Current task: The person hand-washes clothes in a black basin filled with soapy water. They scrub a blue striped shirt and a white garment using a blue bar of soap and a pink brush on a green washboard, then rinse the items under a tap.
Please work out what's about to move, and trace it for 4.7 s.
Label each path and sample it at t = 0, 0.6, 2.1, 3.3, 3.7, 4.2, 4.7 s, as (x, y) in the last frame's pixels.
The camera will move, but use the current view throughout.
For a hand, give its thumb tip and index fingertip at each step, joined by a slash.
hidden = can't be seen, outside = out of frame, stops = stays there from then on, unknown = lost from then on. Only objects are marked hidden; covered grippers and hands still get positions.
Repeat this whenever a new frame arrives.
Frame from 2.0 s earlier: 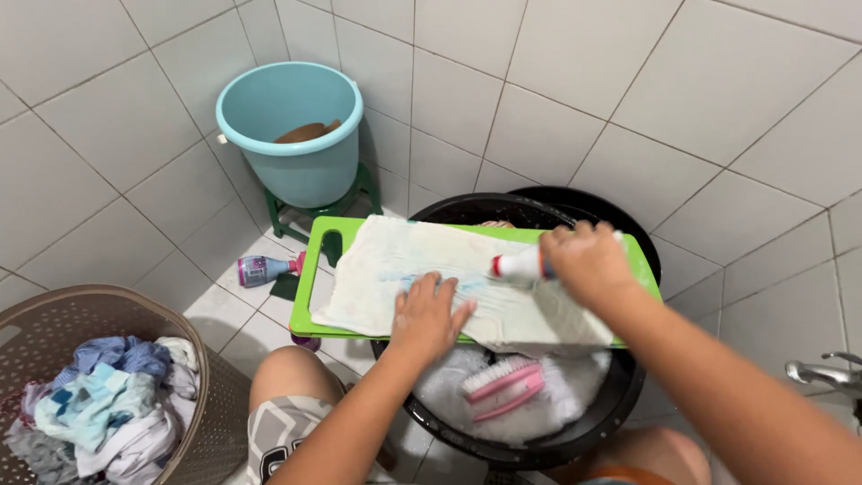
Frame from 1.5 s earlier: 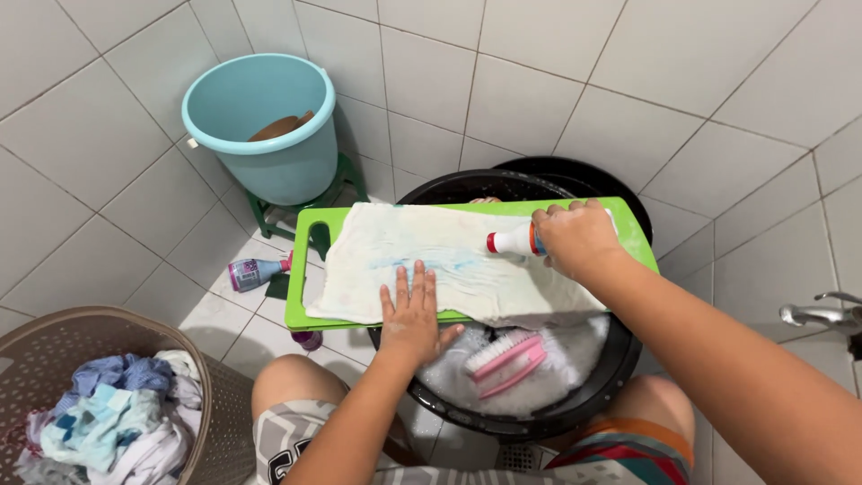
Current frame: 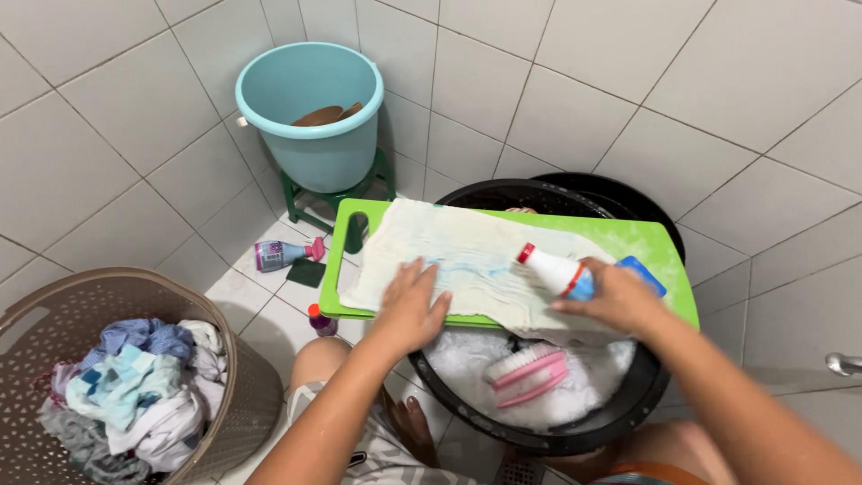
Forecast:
white bottle with red cap: (568, 278) (359, 292) (304, 340) (301, 349) stops
cream cloth with colorful print: (471, 269) (522, 278) (522, 278) (499, 295) (496, 313) (480, 304) (499, 310)
blue soap bar: (642, 276) (642, 276) hidden (650, 267) (496, 264) (553, 249) (440, 257)
green washboard: (509, 268) (509, 268) (509, 268) (524, 290) (517, 298) (514, 291) (522, 295)
left hand: (448, 296)/(432, 264) (368, 204)/(368, 207) (313, 338)/(295, 331) (404, 260)/(371, 267) (388, 276)/(361, 293) (397, 275)/(386, 246) (416, 294)/(395, 257)
right hand: (553, 310)/(576, 270) (363, 296)/(356, 287) (461, 355)/(450, 365) (625, 268)/(661, 252) (480, 282)/(495, 264) (522, 256)/(538, 243) (431, 278)/(433, 254)

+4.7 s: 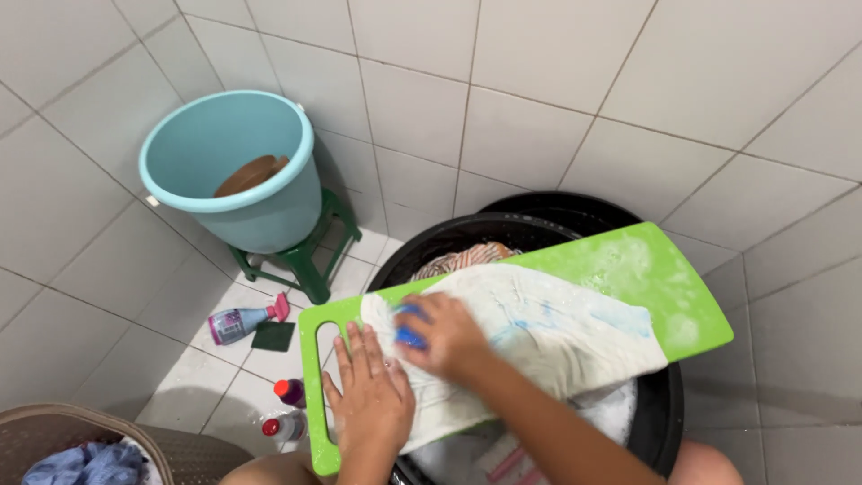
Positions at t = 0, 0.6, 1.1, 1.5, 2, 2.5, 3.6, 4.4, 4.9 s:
cream cloth with colorful print: (492, 344) (485, 341) (482, 342) (478, 346) (477, 340) (487, 335) (459, 330) (474, 359) (444, 319)
blue soap bar: (411, 327) (656, 337) (662, 223) (585, 314) (599, 308) (428, 326) (676, 302) stops
green washboard: (512, 341) (525, 354) stops
left hand: (393, 364)/(363, 324) (424, 340)/(391, 322) (326, 315)/(299, 298) (406, 371)/(388, 324) (396, 368)/(376, 326) (412, 381)/(398, 343) (355, 370)/(331, 372) (469, 377)/(439, 345) (442, 296)/(442, 285)
right hand: (407, 342)/(406, 313) (628, 330)/(655, 317) (634, 206)/(648, 207) (556, 317)/(569, 302) (551, 319)/(566, 301) (424, 339)/(420, 313) (510, 331)/(519, 317) (507, 368)/(528, 320) (462, 334)/(469, 285)

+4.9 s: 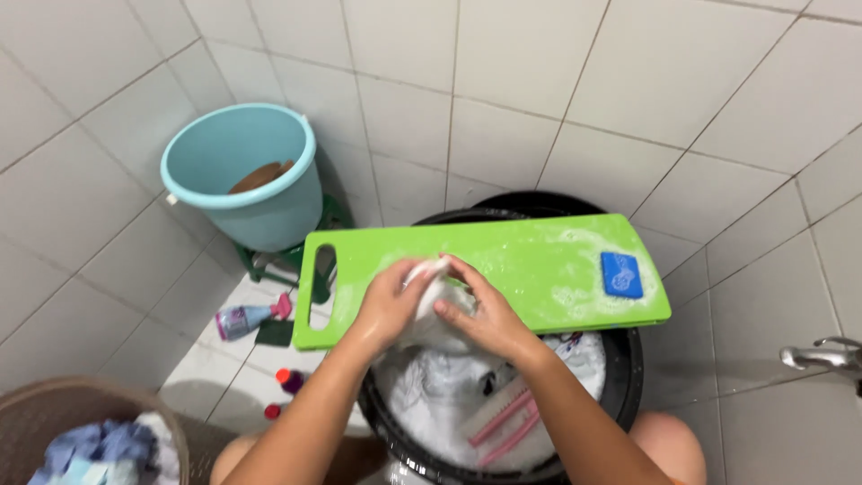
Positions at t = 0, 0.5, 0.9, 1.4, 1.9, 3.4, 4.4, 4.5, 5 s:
cream cloth with colorful print: (434, 307) (473, 327) (500, 374) (505, 381) hidden (489, 313) (552, 358) (546, 351) (515, 338)
left hand: (427, 275)/(428, 268) (459, 291)/(471, 305) (518, 319)/(509, 266) (471, 359)/(460, 334) (477, 401)/(451, 369) (514, 296)/(512, 290) (549, 347)/(547, 322) (546, 368)/(532, 332) (518, 318)/(512, 307)
right hand: (444, 307)/(451, 267) (456, 297)/(473, 296) (514, 328)/(496, 304) (556, 335)/(562, 299) (484, 408)/(495, 374) (466, 369)/(488, 321) (582, 352)/(544, 331) (593, 322)/(566, 311) (533, 311)/(525, 310)

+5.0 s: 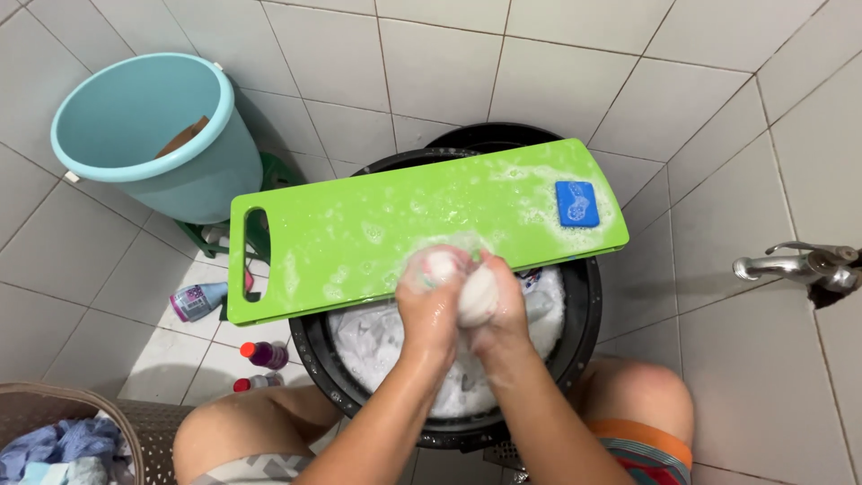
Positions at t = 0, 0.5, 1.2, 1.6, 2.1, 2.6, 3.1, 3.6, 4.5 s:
cream cloth with colorful print: (465, 287) (468, 387) outside outside stops
white garment: hidden hidden (443, 312) (416, 327) (487, 296) (366, 341) (403, 326) (388, 341) (391, 310)
left hand: (465, 265)/(457, 254) (476, 399)/(495, 393) outside (333, 379)/(324, 349) (434, 354)/(421, 309) (375, 348)/(345, 329) (391, 355)/(392, 315) (462, 348)/(460, 313) (342, 264)/(352, 245)
right hand: (485, 255)/(478, 255) (416, 343)/(422, 348) (443, 353)/(454, 304) (424, 362)/(431, 358) (563, 171)/(558, 192) (503, 374)/(501, 346) (468, 362)/(465, 355) (489, 360)/(467, 320) (437, 319)/(428, 298)

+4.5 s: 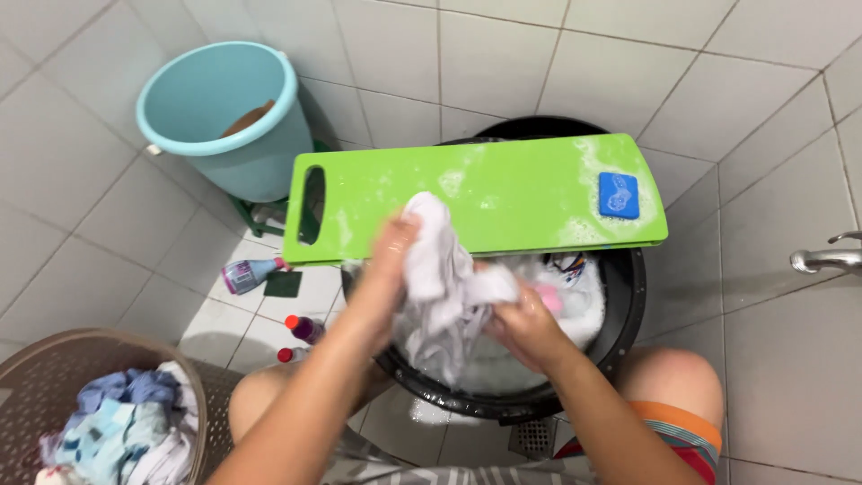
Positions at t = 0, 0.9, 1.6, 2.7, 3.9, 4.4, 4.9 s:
blue soap bar: (618, 195) (618, 195) (618, 195) (618, 195) (545, 262) (453, 316) (489, 249)
white garment: (444, 290) (522, 269) (435, 303) (459, 324) (455, 296) (410, 286) (495, 307)
left hand: (412, 237)/(419, 223) (402, 302)/(403, 299) (392, 260)/(376, 204) (427, 239)/(464, 249) (437, 250)/(440, 283) (416, 223)/(431, 227) (504, 366)/(505, 294)
right hand: (484, 305)/(475, 286) (600, 200)/(589, 173) (481, 266)/(463, 264) (444, 357)/(441, 351) (526, 280)/(532, 248) (428, 334)/(428, 311) (451, 253)/(449, 225)

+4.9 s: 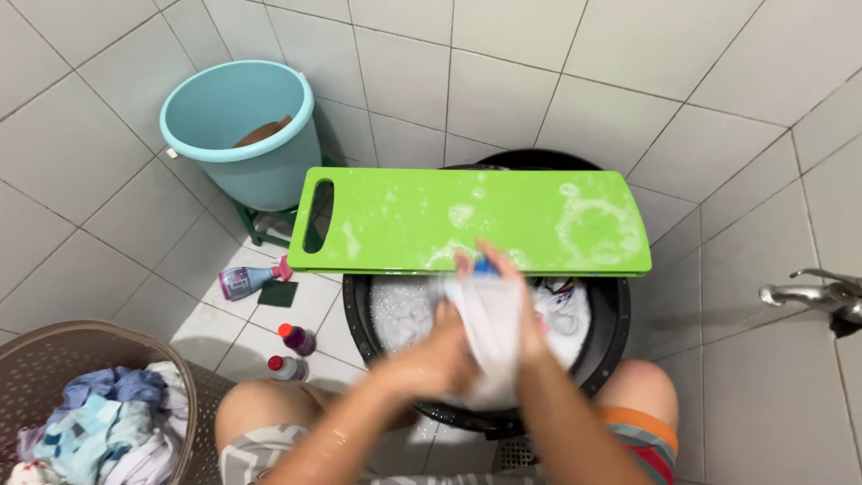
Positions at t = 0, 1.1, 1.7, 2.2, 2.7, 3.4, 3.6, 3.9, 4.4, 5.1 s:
blue soap bar: (482, 267) hidden (537, 250) (543, 244) stops
white garment: (485, 323) (439, 334) (438, 315) (451, 314) (418, 339) (432, 339) (443, 339) (465, 332) (458, 317) (475, 343)
left hand: (491, 382)/(495, 312) (431, 316)/(454, 326) (430, 289)/(449, 292) (441, 294)/(454, 296) (396, 265)/(424, 278) (387, 280)/(414, 285) (441, 293)/(455, 291) (435, 312)/(452, 306) (455, 317)/(447, 282) (451, 339)/(443, 350)
right hand: (446, 269)/(445, 242) (460, 322)/(453, 310) (507, 273)/(529, 241) (436, 272)/(456, 252) (442, 324)/(435, 316) (470, 358)/(469, 306) (423, 342)/(462, 301) (478, 307)/(457, 289) (437, 272)/(440, 277) (517, 323)/(517, 300)

